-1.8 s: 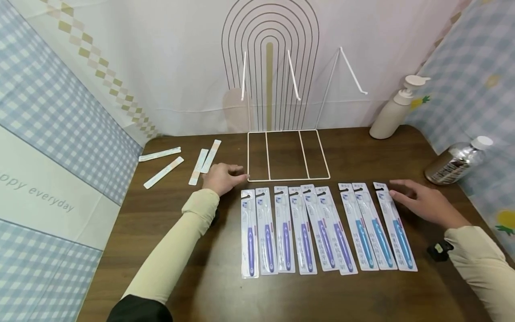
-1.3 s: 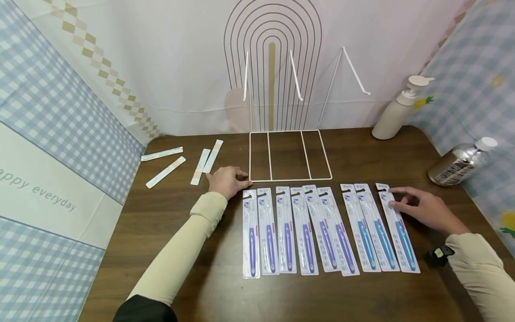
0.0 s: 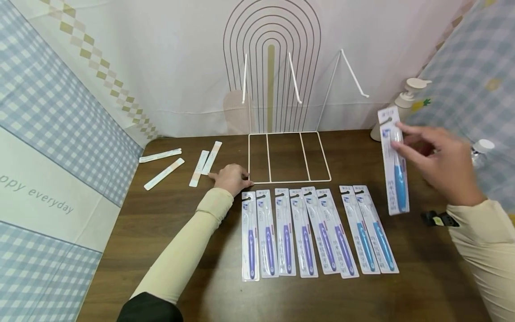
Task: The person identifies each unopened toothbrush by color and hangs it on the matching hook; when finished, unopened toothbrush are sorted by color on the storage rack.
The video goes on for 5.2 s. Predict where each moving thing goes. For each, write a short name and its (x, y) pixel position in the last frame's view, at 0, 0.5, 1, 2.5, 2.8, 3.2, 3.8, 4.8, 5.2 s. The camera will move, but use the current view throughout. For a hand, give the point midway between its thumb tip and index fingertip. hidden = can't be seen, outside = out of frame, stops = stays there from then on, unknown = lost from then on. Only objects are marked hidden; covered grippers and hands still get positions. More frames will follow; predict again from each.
blue toothbrush in blister pack: (394, 161) (367, 138) (355, 139) (331, 82) stops
blue toothbrush in blister pack: (376, 229) (376, 229) (376, 229) (376, 229) (376, 229) (375, 228) (379, 225) (364, 139) (351, 128)
right hand: (397, 137) (376, 111) (367, 111) (352, 135) (369, 190) (370, 202) (373, 196) (375, 115) (360, 105)

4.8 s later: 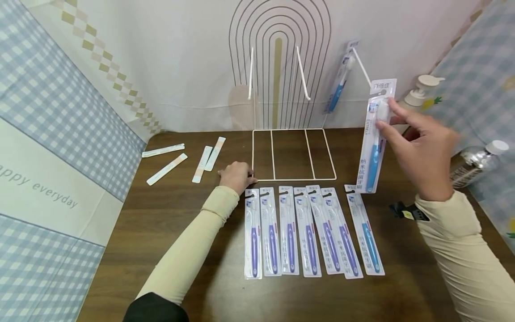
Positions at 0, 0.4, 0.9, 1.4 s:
blue toothbrush in blister pack: (375, 138) (360, 126) (348, 100) (346, 91)
right hand: (386, 113) (370, 103) (359, 79) (357, 71)

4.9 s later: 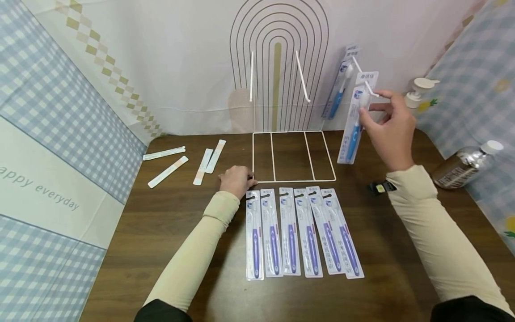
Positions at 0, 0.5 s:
blue toothbrush in blister pack: (356, 119) (348, 96)
right hand: (368, 100) (358, 79)

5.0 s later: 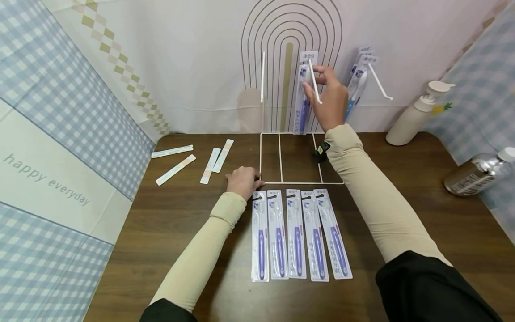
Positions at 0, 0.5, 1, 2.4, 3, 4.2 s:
purple toothbrush in blister pack: (332, 234) (332, 234) (332, 234) (329, 210) (326, 144) (305, 98)
right hand: (311, 75) (331, 104) (335, 176) (331, 184) (335, 127) (313, 79)

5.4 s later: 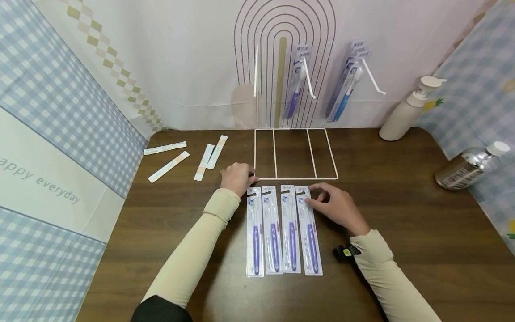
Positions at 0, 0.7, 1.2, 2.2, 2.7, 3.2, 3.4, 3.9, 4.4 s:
purple toothbrush in blister pack: (309, 231) (309, 231) (313, 197) (304, 132) (300, 99) (301, 90) stops
right hand: (309, 194) (309, 202) (316, 173) (313, 108) (308, 79) (312, 92) (313, 123) (299, 190) (292, 201)

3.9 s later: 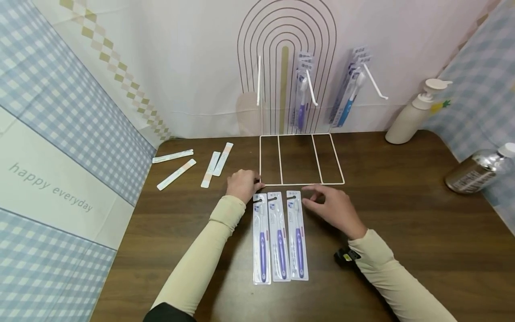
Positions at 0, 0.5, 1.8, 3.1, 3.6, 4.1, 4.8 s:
purple toothbrush in blister pack: (297, 235) (297, 235) (327, 150) (303, 111) (304, 104) stops
right hand: (304, 195) (297, 206) (334, 135) (311, 93) (317, 107) (289, 178) (279, 206)

